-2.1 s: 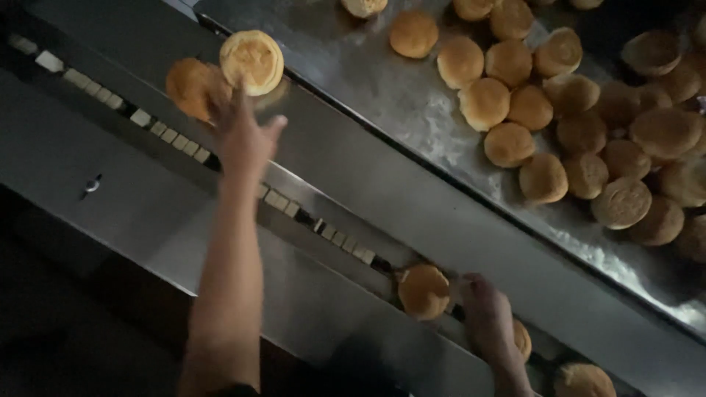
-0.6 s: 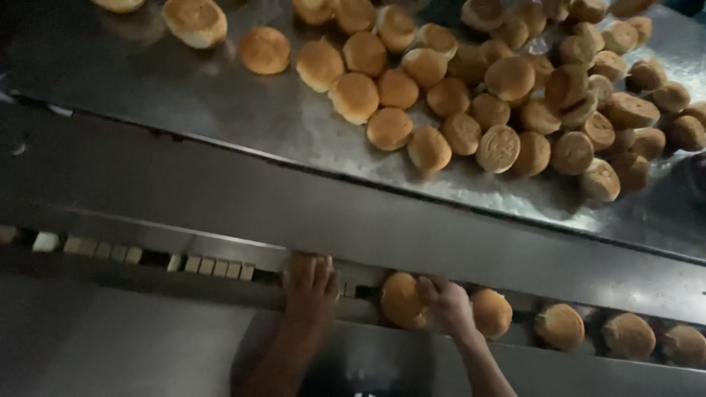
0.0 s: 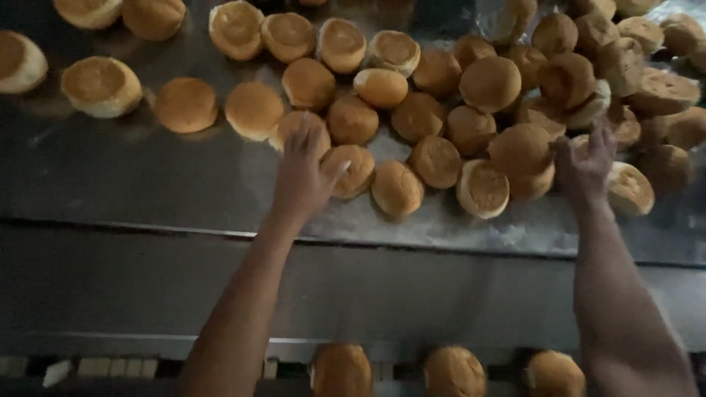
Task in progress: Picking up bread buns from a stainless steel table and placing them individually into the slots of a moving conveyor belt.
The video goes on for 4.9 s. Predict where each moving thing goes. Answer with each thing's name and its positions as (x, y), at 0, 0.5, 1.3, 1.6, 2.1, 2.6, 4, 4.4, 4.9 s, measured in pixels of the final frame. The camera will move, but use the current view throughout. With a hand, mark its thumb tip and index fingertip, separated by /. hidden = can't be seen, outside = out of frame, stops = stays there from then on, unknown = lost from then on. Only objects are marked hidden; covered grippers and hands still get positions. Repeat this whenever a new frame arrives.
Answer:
golden bun: (397, 189) (375, 237) outside outside hidden hidden hidden hidden hidden
golden bun: (483, 187) (448, 220) outside outside outside outside outside outside hidden
golden bun: (521, 151) (416, 189) (362, 304) (362, 304) (378, 338) outside outside outside hidden
golden bun: (533, 180) (500, 208) (478, 277) (478, 277) (478, 277) (478, 277) outside hidden hidden
golden bun: (349, 171) (329, 212) (229, 317) (229, 317) (229, 317) (229, 317) outside outside outside
golden bun: (436, 161) (374, 194) (285, 272) (285, 272) (285, 272) (285, 272) (285, 272) (283, 280) (274, 355)
golden bun: hidden hidden (391, 201) (391, 201) (391, 201) (391, 201) (391, 201) (391, 201) (400, 218)
golden bun: (300, 135) (293, 163) (196, 225) stops
golden bun: (353, 119) (355, 153) (263, 221) stops
left hand: (348, 162)/(320, 121) (352, 180)/(361, 152) (387, 396)/(385, 359) outside/(415, 364) (373, 337)/(360, 301) outside/(312, 375) outside/(235, 387) (306, 334)/(284, 299) (278, 396)/(256, 365)
right hand: (562, 137)/(594, 114) (424, 156)/(439, 136) (455, 368)/(469, 330) (510, 391)/(525, 364) outside (483, 320)/(505, 295) outside/(350, 379) (418, 315)/(417, 286) (396, 244)/(411, 207)

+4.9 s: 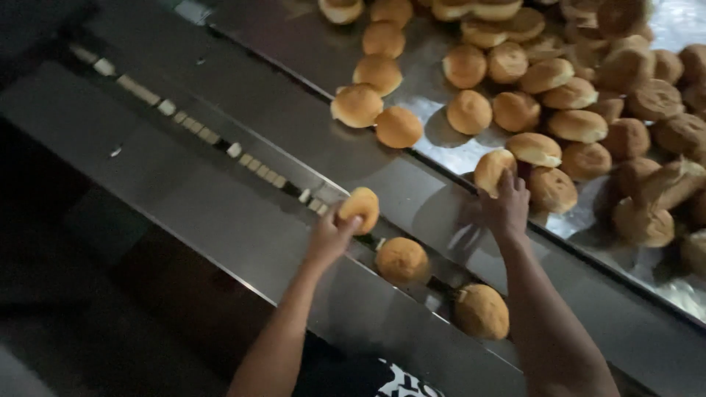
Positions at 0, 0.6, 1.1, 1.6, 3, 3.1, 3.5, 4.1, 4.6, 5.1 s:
golden bun: (359, 210) (286, 192) (331, 212) (496, 317) stops
golden bun: (495, 172) (400, 238) (401, 268) (448, 277) outside outside outside outside outside hidden
golden bun: (356, 106) (356, 106) (356, 106) (352, 103) (384, 247) (377, 244) (374, 265) (375, 225) (437, 259) outside
golden bun: (398, 127) (398, 127) (398, 127) (398, 128) (428, 220) (425, 237) (435, 289) (551, 318) (589, 332) outside
golden bun: (377, 75) (377, 75) (377, 75) (377, 75) (428, 270) (434, 279) outside stops
golden bun: hidden hidden hidden hidden hidden hidden (558, 180) (558, 180) (558, 180) (480, 197)
left hand: (361, 220)/(349, 203) (302, 206)/(290, 188) (338, 201)/(332, 185) (386, 140)/(389, 103) (394, 231)/(400, 196) (385, 247)/(400, 217) (385, 287)/(405, 266) (358, 231)/(368, 212) (393, 259)/(392, 230) (444, 224)/(460, 180)
right hand: (480, 192)/(507, 170) (423, 242)/(417, 241) (421, 274)/(422, 274) (457, 277)/(461, 265) (405, 283)/(404, 256) (420, 283)/(424, 255) (418, 314)/(426, 272) (528, 321)/(547, 316) (506, 332)/(540, 308) (495, 300)/(523, 276)

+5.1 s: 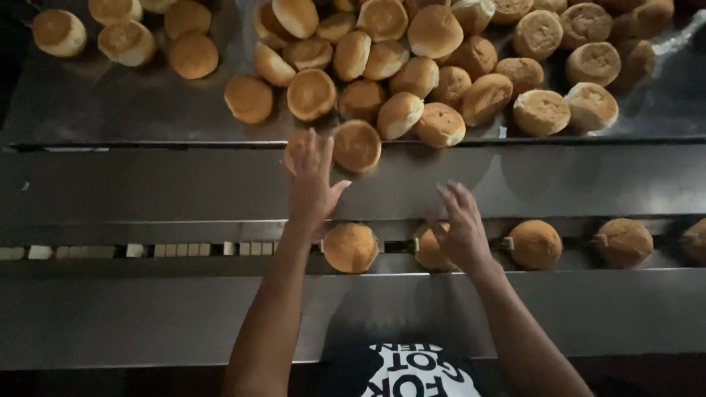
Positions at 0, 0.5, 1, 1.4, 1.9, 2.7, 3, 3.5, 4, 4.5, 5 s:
golden bun: (306, 152) (312, 165) (314, 170) (314, 170) (320, 169) (237, 252) (264, 242) (387, 229) stops
golden bun: (356, 147) (356, 147) (356, 210) (335, 245) (435, 247) stops
golden bun: (440, 125) (432, 131) (415, 213) (401, 243) (543, 249) (543, 249) (543, 249) (543, 249) (543, 249) hidden hidden
golden bun: (542, 112) (542, 112) (542, 112) (542, 112) (566, 147) (353, 250) (361, 250) (451, 193) stops
golden bun: (399, 115) (399, 115) (399, 115) (399, 115) (399, 115) (399, 115) (399, 115) (399, 115) (396, 120) (289, 204) (264, 242)
golden bun: hidden hidden (452, 99) (452, 99) (452, 99) (452, 99) (452, 99) (452, 99) (427, 111) (393, 179) (347, 243)
golden bun: (487, 98) (487, 98) (487, 98) (487, 98) (487, 98) (487, 98) (487, 98) (493, 100) (469, 115) (429, 171) (382, 229)
left hand: (347, 185)/(330, 139) (361, 197)/(360, 164) (331, 235)/(313, 210) (296, 246)/(285, 228) (335, 197)/(318, 159) (262, 259)/(230, 237) (290, 253)/(253, 230) (378, 197)/(356, 160) (408, 159)/(398, 134) (304, 226)/(286, 215) (283, 259)/(268, 240)
right hand: (431, 222)/(438, 187) (420, 172)/(428, 131) (411, 204)/(410, 191) (397, 228)/(400, 220) (516, 170)/(546, 139) (365, 244)/(362, 240) (374, 245)/(377, 238) (470, 126)/(495, 101) (422, 136)/(431, 100) (393, 205)/(401, 172) (360, 263)/(346, 244)

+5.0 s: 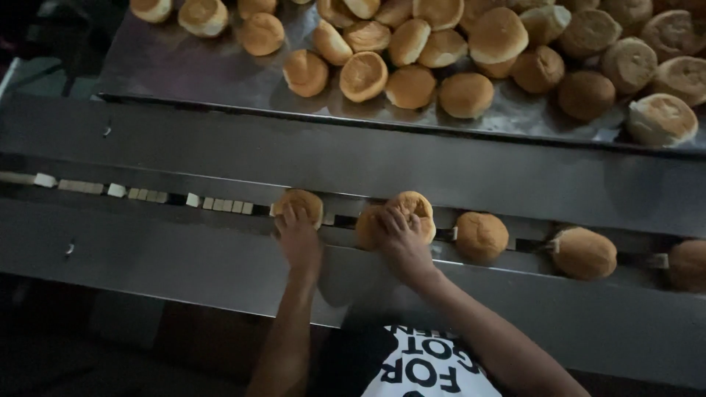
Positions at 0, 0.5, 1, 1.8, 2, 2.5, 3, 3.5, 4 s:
golden bun: (298, 210) (476, 228) stops
golden bun: (375, 226) (431, 234) (431, 234) (431, 234) hidden hidden hidden hidden hidden
golden bun: (413, 215) (495, 225) (406, 236) (379, 213) (507, 162) stops
golden bun: (662, 120) (662, 120) (662, 120) (662, 120) (662, 120) (655, 113) (523, 107) (461, 153) (500, 235)
golden bun: (363, 76) (363, 76) (363, 76) (363, 76) (363, 76) (363, 76) (319, 122) (255, 179) (255, 179)
golden bun: (410, 87) (410, 87) (410, 87) (410, 87) (410, 87) (410, 87) (375, 142) (314, 181) (338, 191)
golden bun: (466, 95) (466, 95) (466, 95) (466, 95) (466, 95) (466, 95) (418, 120) (373, 142) (388, 152)
golden bun: (586, 95) (586, 95) (586, 95) (586, 95) (586, 95) (586, 95) (465, 130) (419, 164) (419, 164)
golden bun: hidden hidden hidden (409, 41) (409, 41) (428, 34) (400, 92) (335, 134) (335, 134)
golden bun: hidden hidden hidden (368, 34) (368, 34) (377, 30) (354, 95) (284, 143) (284, 143)
golden bun: hidden hidden hidden (500, 42) (500, 42) (500, 42) (476, 73) (419, 128) (419, 128)
golden bun: hidden hidden hidden hidden hidden hidden (506, 50) (448, 96) (448, 96)
left hand: (313, 232)/(301, 212) (398, 243)/(397, 225) (403, 232)/(386, 212) (367, 219)/(360, 201) (374, 169)/(360, 147) (445, 47)/(428, 12) (393, 114)/(383, 84) (381, 192)/(381, 163) (383, 172)/(377, 147)
right hand: (386, 248)/(375, 227) (489, 244)/(488, 218) (429, 256)/(435, 224) (493, 180)/(492, 168) (559, 122)/(576, 108) (685, 65)/outside (474, 90)/(484, 72) (446, 191)/(456, 152) (517, 234)/(531, 226)

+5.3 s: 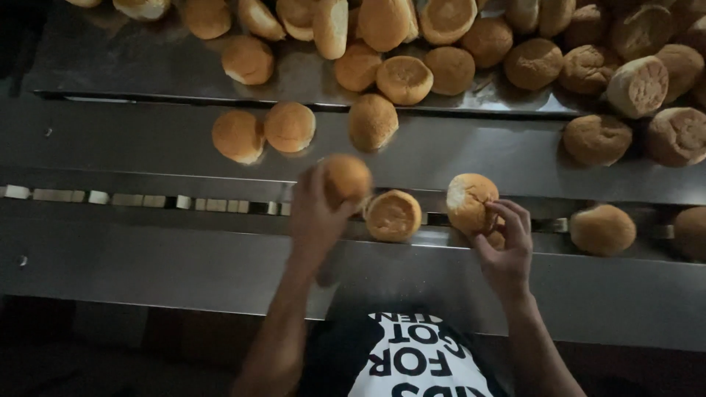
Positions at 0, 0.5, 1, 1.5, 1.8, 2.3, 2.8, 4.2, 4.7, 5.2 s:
golden bun: (394, 216) (444, 216) (488, 217) (537, 229) (537, 229) (537, 229) hidden hidden hidden hidden
golden bun: (472, 202) (507, 201) (341, 215) (351, 215) (375, 216) (375, 216) (375, 216) hidden hidden hidden
golden bun: (345, 181) (402, 220) (402, 220) (402, 220) (402, 220) (402, 220) (402, 220) hidden hidden hidden
golden bun: (290, 127) (290, 127) (290, 127) (290, 127) (290, 126) (263, 191) (478, 172) stops
golden bun: (238, 136) (238, 136) (238, 136) (238, 136) (238, 136) (238, 136) (231, 132) (303, 202) (345, 15) (345, 15)
golden bun: (373, 122) (373, 122) (373, 122) (373, 122) (359, 137) (323, 217) (355, 211) (519, 189) stops
golden bun: (404, 79) (404, 79) (404, 79) (404, 79) (404, 79) (404, 79) (404, 79) (397, 77) (306, 185) (317, 202)
left hand: (356, 201)/(325, 162) (452, 235)/(460, 208) (328, 209)/(320, 191) (331, 179)/(321, 156) (309, 151)/(278, 118) (288, 208)/(262, 180) (275, 166)/(248, 143) (340, 225)/(337, 201) (256, 168)/(248, 149) (267, 65)/(235, 30)
right hand: (475, 233)/(489, 202) (507, 232)/(527, 205) (478, 251)/(485, 223) (389, 157)/(394, 118) (367, 168)/(364, 133) (340, 237)/(324, 220) (380, 238)/(382, 206) (398, 106)/(407, 77) (330, 188)/(322, 179) (346, 208)/(343, 184)

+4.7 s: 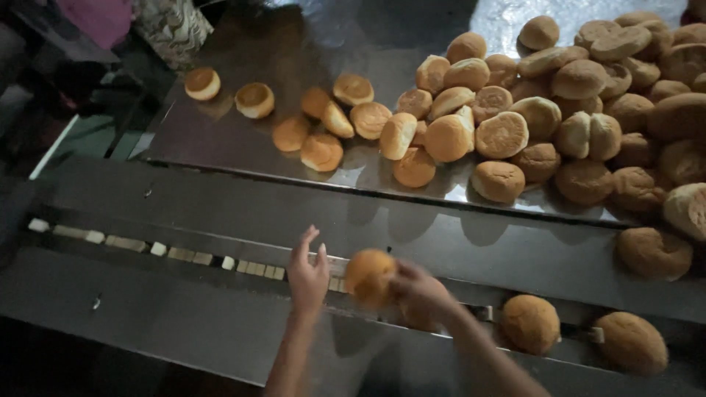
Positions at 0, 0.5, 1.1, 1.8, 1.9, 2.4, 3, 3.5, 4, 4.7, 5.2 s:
golden bun: (371, 278) (369, 287) outside outside outside outside outside outside outside hidden hidden
golden bun: (321, 152) (325, 146) (333, 223) (343, 285) (353, 286) (509, 287) stops
golden bun: (498, 181) (498, 181) (472, 193) (403, 305) (413, 305) (580, 306) stops
golden bun: (654, 254) (654, 254) (654, 254) (654, 252) (654, 252) (654, 251) (642, 275) (611, 277) (554, 253) (485, 309) (546, 330)
golden bun: (686, 210) (686, 210) (686, 210) (686, 210) (686, 210) (686, 210) (686, 210) (686, 210) (686, 210) (686, 210) (669, 247)
golden bun: (414, 168) (414, 168) (414, 168) (414, 168) (414, 168) (414, 168) (391, 176) (301, 206) stops
golden bun: (448, 138) (448, 138) (448, 138) (448, 138) (448, 138) (448, 138) (448, 147) (327, 230) (319, 248) stops
golden bun: hidden hidden hidden hidden hidden hidden (412, 146) (338, 202) stops
golden bun: hidden (534, 161) (534, 161) (534, 161) (534, 161) (534, 161) (493, 176) (394, 234) stops
golden bun: hidden (583, 182) (583, 182) (583, 182) (583, 182) (583, 182) (537, 193) (449, 237) stops
bread crust scrap: hidden hidden hidden hidden hidden hidden hidden (416, 271) (417, 288) hidden hidden
left hand: (321, 250)/(317, 232) (337, 159)/(316, 131) (339, 245)/(330, 224) (351, 300)/(342, 274) (365, 299)/(350, 271) (404, 177)/(388, 150) (449, 181)/(455, 158) (348, 250)/(350, 218) (417, 299)/(417, 292) (328, 300)/(332, 307) (320, 301)/(311, 278)
right hand: (387, 277)/(378, 267) (394, 293)/(392, 269) (468, 214)/(480, 186) (408, 321)/(398, 292) (421, 319)/(411, 294) (619, 227)/(637, 215) (567, 174)/(585, 163) (597, 267)/(656, 246) (554, 256)/(585, 241) (482, 321)/(492, 289) (645, 252)/(675, 245)

